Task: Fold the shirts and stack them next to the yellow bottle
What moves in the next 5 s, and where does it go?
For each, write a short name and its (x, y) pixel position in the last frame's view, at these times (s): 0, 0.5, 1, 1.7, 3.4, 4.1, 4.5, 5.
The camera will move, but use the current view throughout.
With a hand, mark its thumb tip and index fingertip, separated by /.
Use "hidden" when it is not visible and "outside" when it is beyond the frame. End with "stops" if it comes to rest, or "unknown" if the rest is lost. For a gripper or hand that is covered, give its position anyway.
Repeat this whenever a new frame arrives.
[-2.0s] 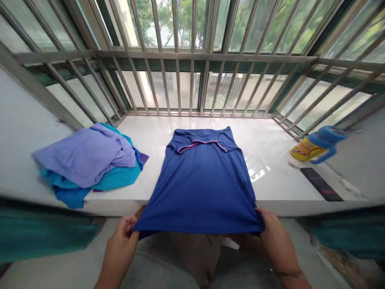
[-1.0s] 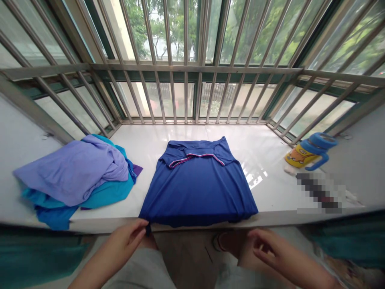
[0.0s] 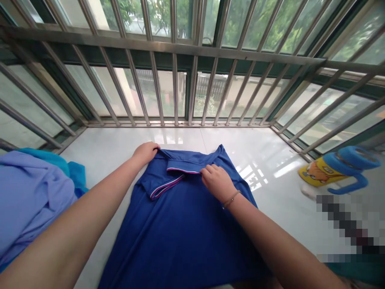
navy blue polo shirt: (186, 217) (190, 218) (192, 210) (192, 208) (193, 205) (194, 199) (196, 207) (194, 222)
left hand: (156, 151)/(160, 151) (157, 148)/(158, 148) (165, 143)/(164, 140) (158, 145)/(158, 145) (172, 150)/(166, 147) (160, 126)/(159, 126) (139, 182)/(147, 179) (140, 217)/(148, 206)
right hand: (202, 175)/(202, 177) (219, 153)/(213, 147) (223, 146)/(221, 148) (227, 146)/(226, 145) (211, 148)/(214, 146) (234, 128)/(232, 126) (258, 185)/(250, 183) (251, 218)/(244, 208)

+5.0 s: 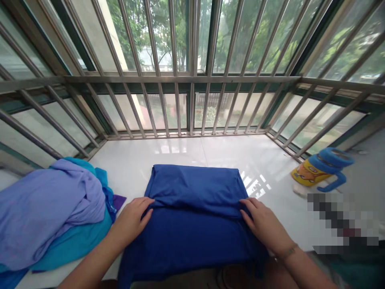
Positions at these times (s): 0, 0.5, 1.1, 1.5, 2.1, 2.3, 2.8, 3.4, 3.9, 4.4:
navy blue polo shirt: (194, 215) (196, 219) (196, 220) (197, 237) (196, 225) (197, 220) (197, 217) (205, 216) (184, 216) (180, 218)
left hand: (150, 210)/(156, 202) (148, 211)/(153, 207) (133, 250)/(130, 254) (122, 270)/(122, 267) (107, 256)/(119, 238) (152, 242)/(155, 223) (157, 256)/(155, 235) (157, 222)/(166, 213) (161, 206)/(156, 219) (157, 205)/(161, 197)
right hand: (243, 212)/(238, 204) (248, 201)/(244, 202) (260, 252)/(263, 257) (284, 256)/(274, 253) (293, 242)/(283, 227) (259, 229)/(264, 209) (253, 225)/(261, 233) (245, 190)/(254, 185) (156, 252)/(151, 253) (185, 268)/(170, 253)

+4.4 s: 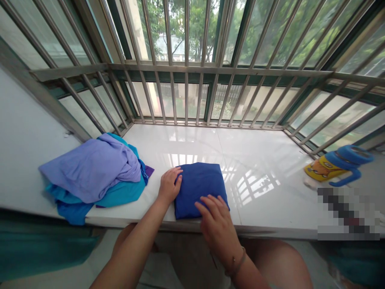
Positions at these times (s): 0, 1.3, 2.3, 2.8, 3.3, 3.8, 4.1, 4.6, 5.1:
navy blue polo shirt: (200, 188) (201, 191) (254, 171) (275, 172) stops
lavender printed T-shirt: (94, 166) (94, 166) (94, 166) (94, 166) (94, 166) (94, 166) (94, 166) (133, 192) outside
left hand: (181, 176)/(183, 172) (191, 185)/(190, 177) (184, 180)/(184, 174) (182, 180)/(184, 175) (182, 179)/(184, 175) (182, 180)/(184, 175) (157, 180)/(155, 173) (162, 209)/(164, 204) (166, 278)/(174, 288)
right hand: (205, 219)/(195, 206) (233, 221)/(218, 205) (276, 176)/(278, 177) (243, 194)/(250, 183) (242, 197)/(241, 194) (243, 197)/(241, 194) (243, 197)/(241, 194) (241, 197)/(239, 194) (221, 276)/(214, 272)

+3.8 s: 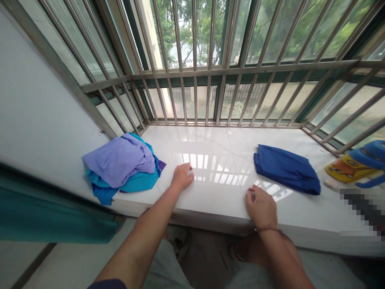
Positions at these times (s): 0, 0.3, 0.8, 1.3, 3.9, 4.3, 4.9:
lavender printed T-shirt: (120, 159) (120, 159) (148, 176) (196, 262) (209, 199) (218, 206) (213, 203)
left hand: (191, 174)/(193, 170) (168, 172)/(167, 166) (171, 191)/(173, 188) (173, 241)/(179, 253) (271, 207)/(279, 196) (199, 181)/(198, 171) (185, 210)/(179, 203)
right hand: (250, 192)/(248, 190) (250, 192)/(249, 190) (248, 192)/(247, 189) (223, 256)/(217, 252) unknown

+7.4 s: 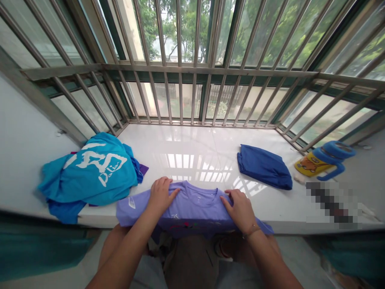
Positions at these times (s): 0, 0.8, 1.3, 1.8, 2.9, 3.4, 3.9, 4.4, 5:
lavender printed T-shirt: (194, 211) (194, 224) (190, 238) (203, 217) (195, 196) (199, 198) stops
left hand: (176, 187)/(172, 182) (141, 218)/(146, 216) unknown
right hand: (223, 195)/(226, 194) (248, 236)/(236, 230) (284, 239)/(280, 227) (274, 165)/(274, 162) (240, 186)/(248, 183) (262, 188)/(261, 193) (242, 203)/(238, 201) (227, 230)/(224, 229) (250, 206)/(247, 206)

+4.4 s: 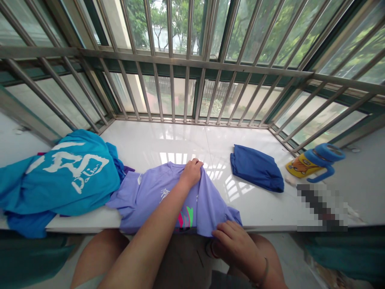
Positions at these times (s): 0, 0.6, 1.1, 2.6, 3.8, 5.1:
left hand: (199, 167)/(204, 166) (197, 168)/(202, 166) (198, 167)/(200, 166) (152, 240)/(154, 241) (175, 163)/(174, 161) (166, 173)/(164, 172)
right hand: (218, 238)/(214, 237) (242, 211)/(239, 210) (224, 198)/(222, 191) (197, 180)/(198, 168) (196, 180)/(198, 168) (208, 176)/(206, 174)

